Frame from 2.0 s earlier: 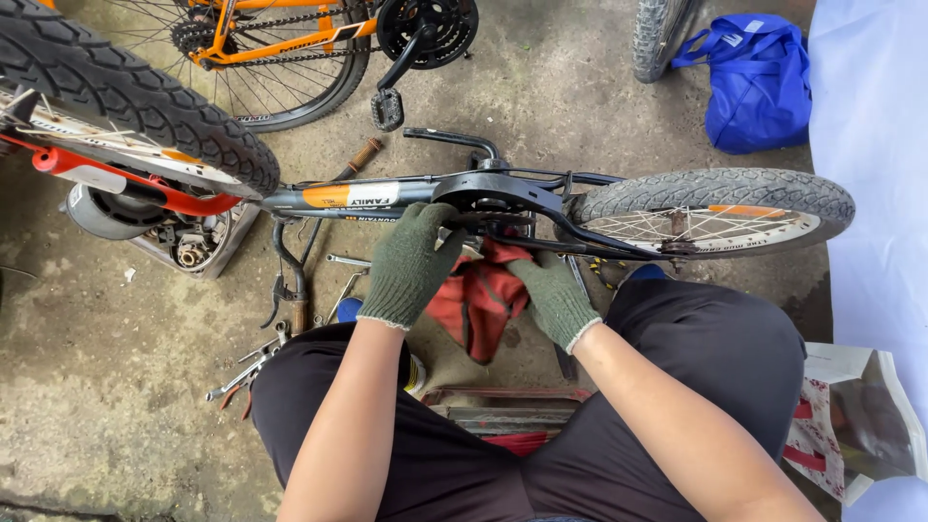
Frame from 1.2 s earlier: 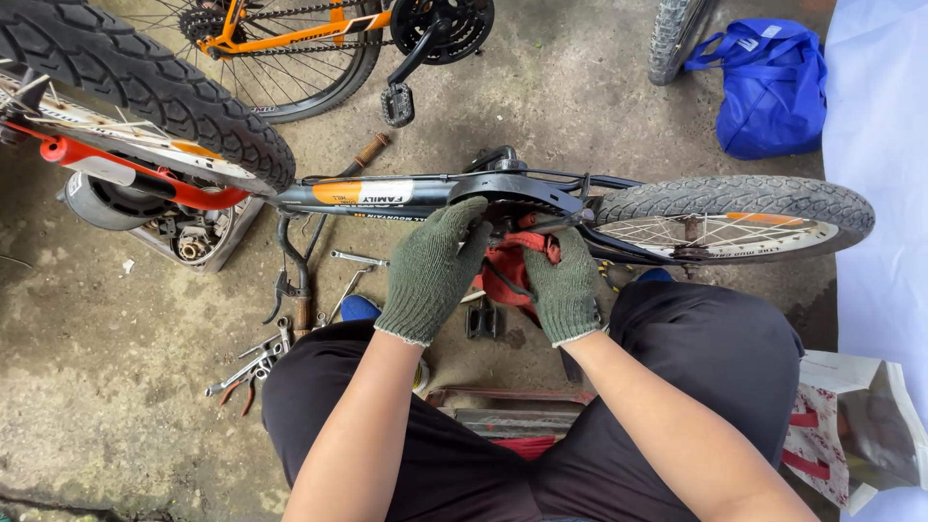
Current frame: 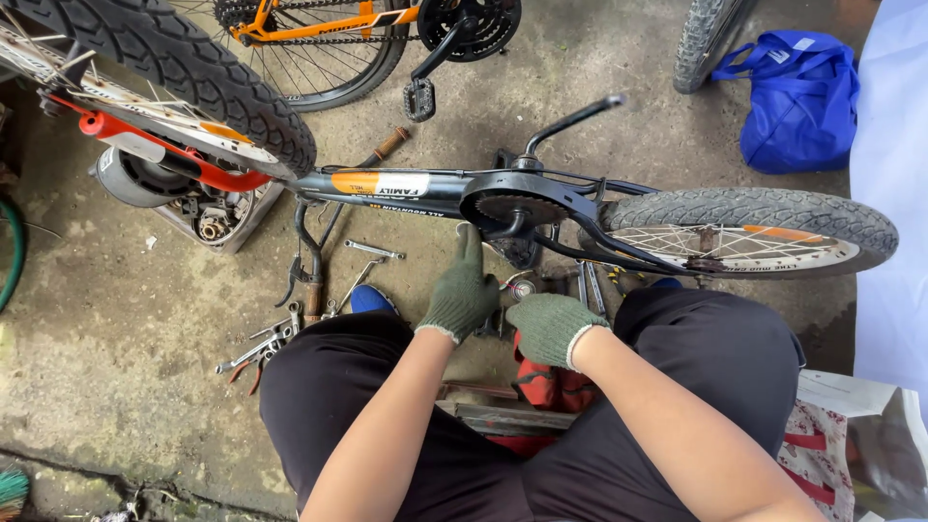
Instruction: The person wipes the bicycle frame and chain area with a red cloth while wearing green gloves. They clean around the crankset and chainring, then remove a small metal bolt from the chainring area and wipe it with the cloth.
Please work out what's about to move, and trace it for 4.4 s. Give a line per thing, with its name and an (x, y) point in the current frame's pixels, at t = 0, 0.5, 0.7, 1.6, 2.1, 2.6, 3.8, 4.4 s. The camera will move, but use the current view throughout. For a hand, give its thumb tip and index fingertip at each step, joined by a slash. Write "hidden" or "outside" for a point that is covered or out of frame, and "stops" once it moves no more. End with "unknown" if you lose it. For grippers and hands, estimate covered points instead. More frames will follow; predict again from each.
red cloth: (548, 383) (547, 334) (494, 305) (570, 324) (482, 269) (568, 293) (555, 381) (503, 268)
left hand: (490, 282)/(469, 228) (512, 241)/(534, 233) (484, 191)/(508, 155) (405, 175)/(426, 134) (436, 178)/(454, 142) (413, 170)/(430, 134) (413, 161)/(427, 126) (423, 166)/(440, 127)
right hand: (518, 338)/(526, 326) (554, 290)/(562, 281) (525, 263)/(529, 245) (488, 299)/(484, 238) (544, 249)/(526, 244) (476, 289)/(479, 225) (515, 332)/(510, 324) (517, 254)/(532, 211)

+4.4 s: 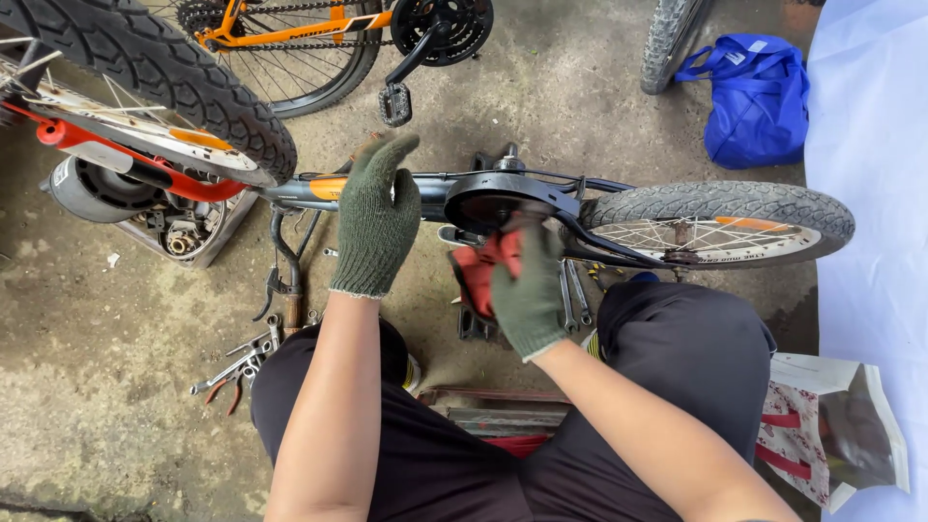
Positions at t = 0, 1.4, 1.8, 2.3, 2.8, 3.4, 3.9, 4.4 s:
red cloth: (483, 273) (553, 345) (471, 279) (562, 305) (475, 282) (532, 375) (473, 294) (513, 323)
left hand: (400, 172)/(416, 133) (413, 182)/(428, 144) (415, 184)/(429, 146) (420, 188)/(436, 149) (429, 192)/(442, 153) (432, 191)/(448, 153) (444, 197)/(457, 159) (440, 186)/(455, 149)
right hand: (496, 259)/(510, 216) (484, 306)/(489, 290) (498, 259)/(519, 236) (476, 290)/(471, 231) (509, 256)/(531, 241) (496, 303)/(482, 254) (510, 261)/(501, 253) (481, 302)/(479, 245)

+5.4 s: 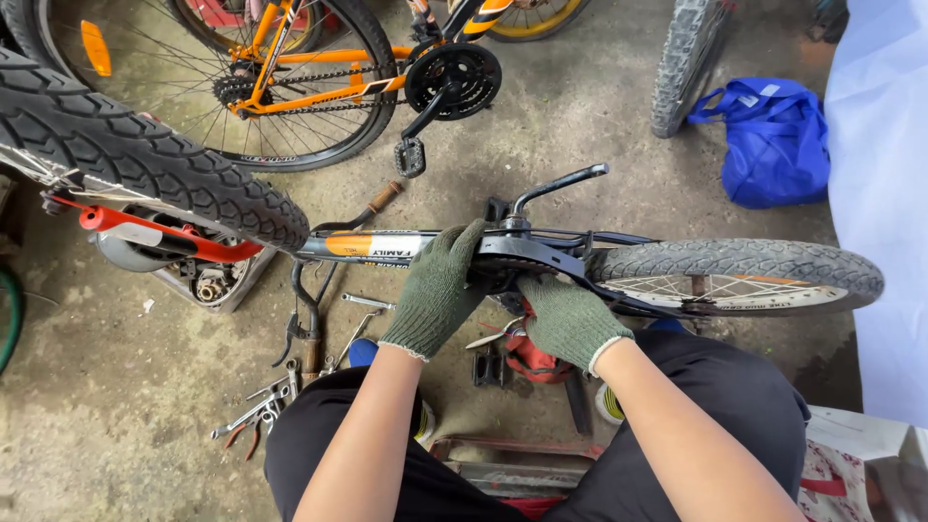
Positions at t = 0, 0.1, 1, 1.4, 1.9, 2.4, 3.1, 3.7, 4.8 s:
red cloth: (534, 355) (535, 355) (528, 361) (523, 360) (531, 360) (513, 358) (515, 351) stops
left hand: (483, 283)/(484, 218) (481, 283)/(478, 217) (454, 308)/(444, 289) (463, 323)/(456, 287) (437, 306)/(433, 300) (442, 282)/(443, 265) (489, 280)/(498, 252) (511, 261)/(524, 241) (497, 269)/(499, 250)
right hand: (530, 317)/(526, 292) (527, 317)/(525, 295) (526, 323)/(514, 293) (524, 322)/(521, 293) (526, 323)/(516, 296) (517, 317)/(516, 296) (503, 309)/(508, 296) (501, 308)/(510, 293) (508, 310)/(516, 300)

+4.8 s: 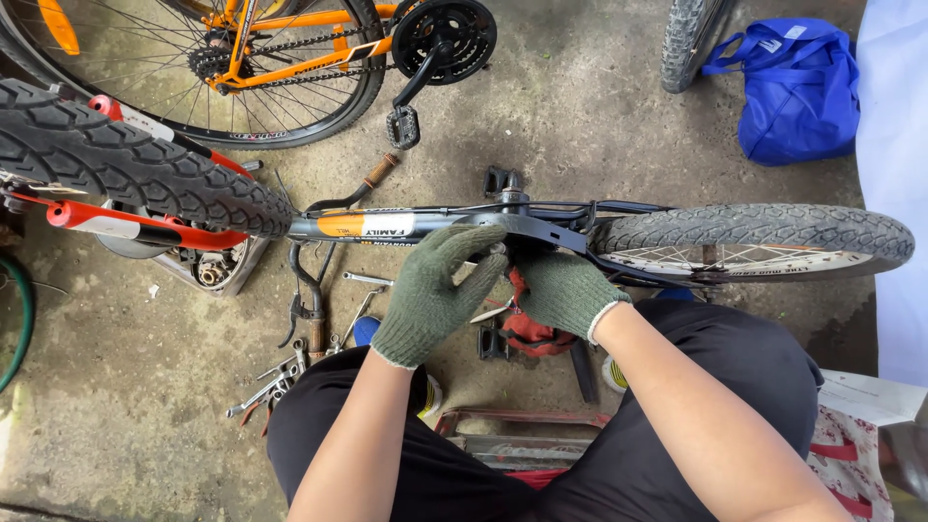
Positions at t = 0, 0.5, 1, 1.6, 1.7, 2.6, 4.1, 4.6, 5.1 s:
red cloth: (531, 328) (533, 328) (534, 327) (535, 328) (536, 328) (535, 329) (504, 273) (505, 280) (508, 281)
left hand: (505, 255)/(507, 234) (515, 264)/(512, 251) (509, 262)/(509, 242) (510, 260)/(510, 250) (513, 260)/(510, 253) (514, 268)/(518, 244) (484, 263)/(483, 248) (491, 259)/(488, 242) (493, 255)/(495, 239)
right hand: (520, 291)/(528, 279) (516, 288)/(531, 280) (512, 289)/(531, 282) (515, 288)/(531, 280) (515, 286)/(532, 279) (522, 287)/(526, 274) (499, 257)/(513, 223) (510, 276)/(512, 244) (521, 269)/(536, 231)

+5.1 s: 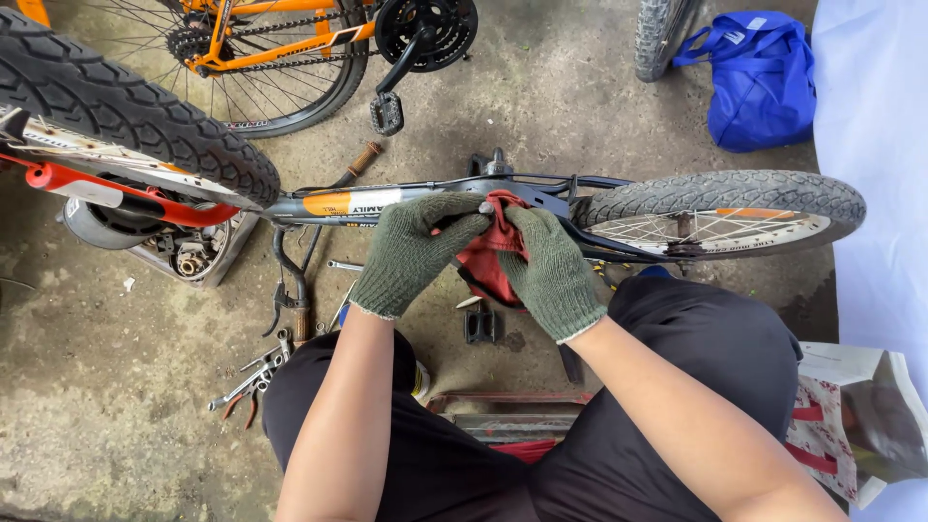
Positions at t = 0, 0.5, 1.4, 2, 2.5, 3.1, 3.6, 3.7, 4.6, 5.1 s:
red cloth: (493, 251) (485, 266) (494, 260) (498, 248) (497, 251) (506, 249) (551, 276) (552, 313) (439, 349) (415, 289)
black crankset with chainring: (490, 210) (484, 207) (489, 209) (487, 207) (488, 207) (495, 210) (513, 212) stops
left hand: (479, 220)/(480, 205) (479, 224)/(481, 206) (485, 229)/(488, 209) (483, 224)/(492, 200) (486, 224)/(485, 208) (495, 231)/(497, 207) (517, 236)/(517, 211) (520, 239)/(519, 210) (516, 226)/(515, 194) (517, 232)/(513, 218)
right hand: (505, 239)/(519, 201) (497, 248)/(509, 214) (498, 255)/(509, 217) (503, 232)/(492, 185) (494, 221)/(499, 200) (511, 242)/(508, 211) (586, 244)/(589, 229) (599, 275)/(595, 263) (456, 406)/(438, 362) (552, 290)/(539, 276)

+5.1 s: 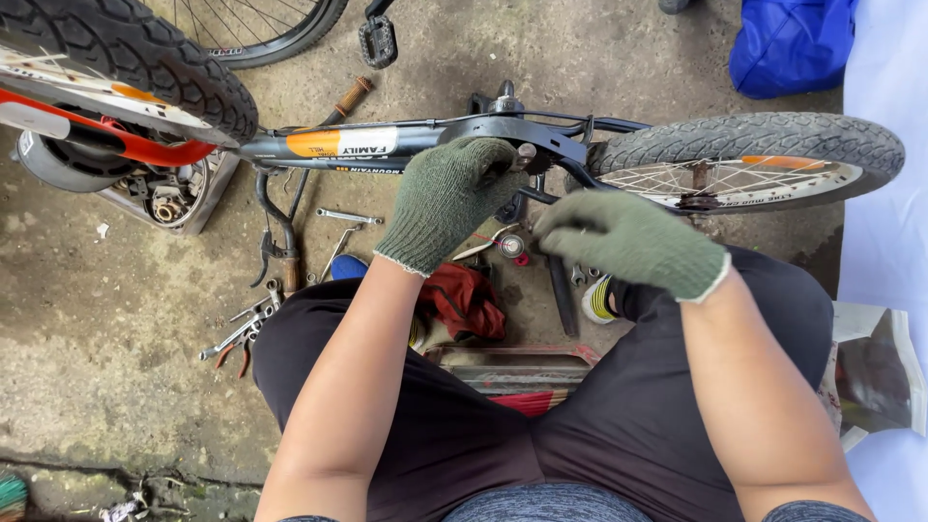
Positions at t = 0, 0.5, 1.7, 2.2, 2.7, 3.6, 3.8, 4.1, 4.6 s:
black crankset with chainring: (513, 157) (489, 161) (478, 155) (488, 154) (495, 164) (496, 145) (496, 167) (489, 170) (488, 156)
left hand: (519, 183)/(515, 167) (480, 213)/(466, 203) (389, 286)/(382, 278) (470, 261)/(470, 245) (536, 245)/(548, 228) (385, 94)/(389, 73) (389, 69)/(393, 53) (419, 54)/(423, 37) (458, 71)/(462, 68)
right hand: (557, 248)/(543, 232) (502, 181)/(492, 141) (489, 176)/(488, 144) (558, 185)/(562, 165) (584, 209)/(593, 180) (511, 182)/(532, 85) (536, 204)/(547, 114) (522, 205)/(520, 126) (508, 209)/(512, 124)

